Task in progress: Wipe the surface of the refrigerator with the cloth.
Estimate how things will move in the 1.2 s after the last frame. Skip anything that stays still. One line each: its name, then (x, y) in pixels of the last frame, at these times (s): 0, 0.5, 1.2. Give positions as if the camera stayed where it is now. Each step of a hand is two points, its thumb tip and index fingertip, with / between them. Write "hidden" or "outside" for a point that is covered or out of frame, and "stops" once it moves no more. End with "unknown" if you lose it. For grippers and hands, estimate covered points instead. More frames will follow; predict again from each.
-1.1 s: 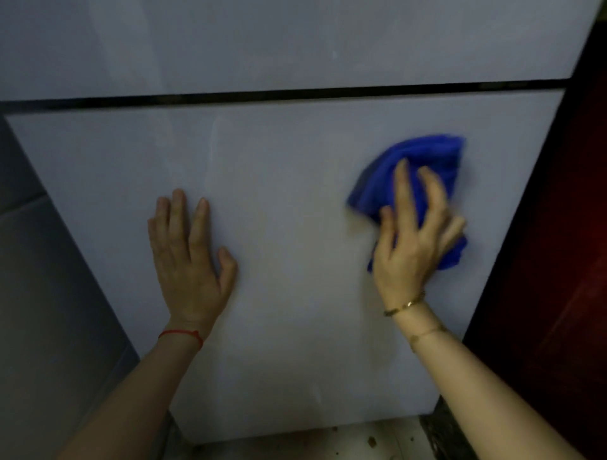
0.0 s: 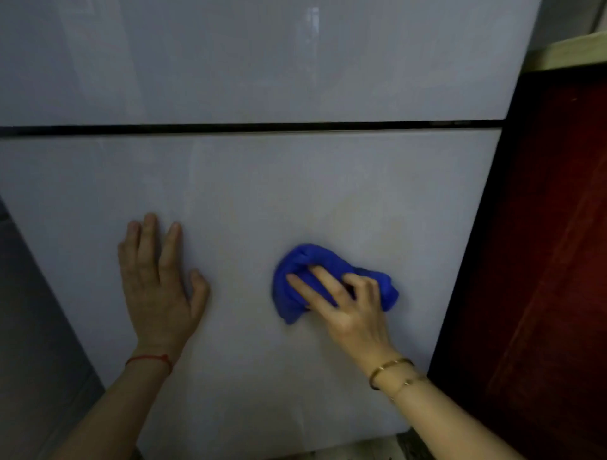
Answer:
blue cloth: (324, 279) (296, 297) (289, 355)
right hand: (324, 288)/(296, 273) (297, 310)/(265, 295) (300, 373)/(262, 349)

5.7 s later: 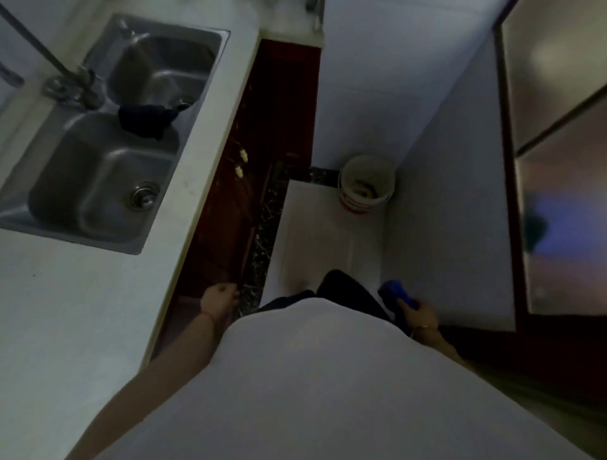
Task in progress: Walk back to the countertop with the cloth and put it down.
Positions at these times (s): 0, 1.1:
blue cloth: (394, 295) (170, 181)
left hand: (237, 289)/(241, 293) (131, 293)/(121, 293)
right hand: (398, 302)/(405, 305) (175, 177)/(163, 171)

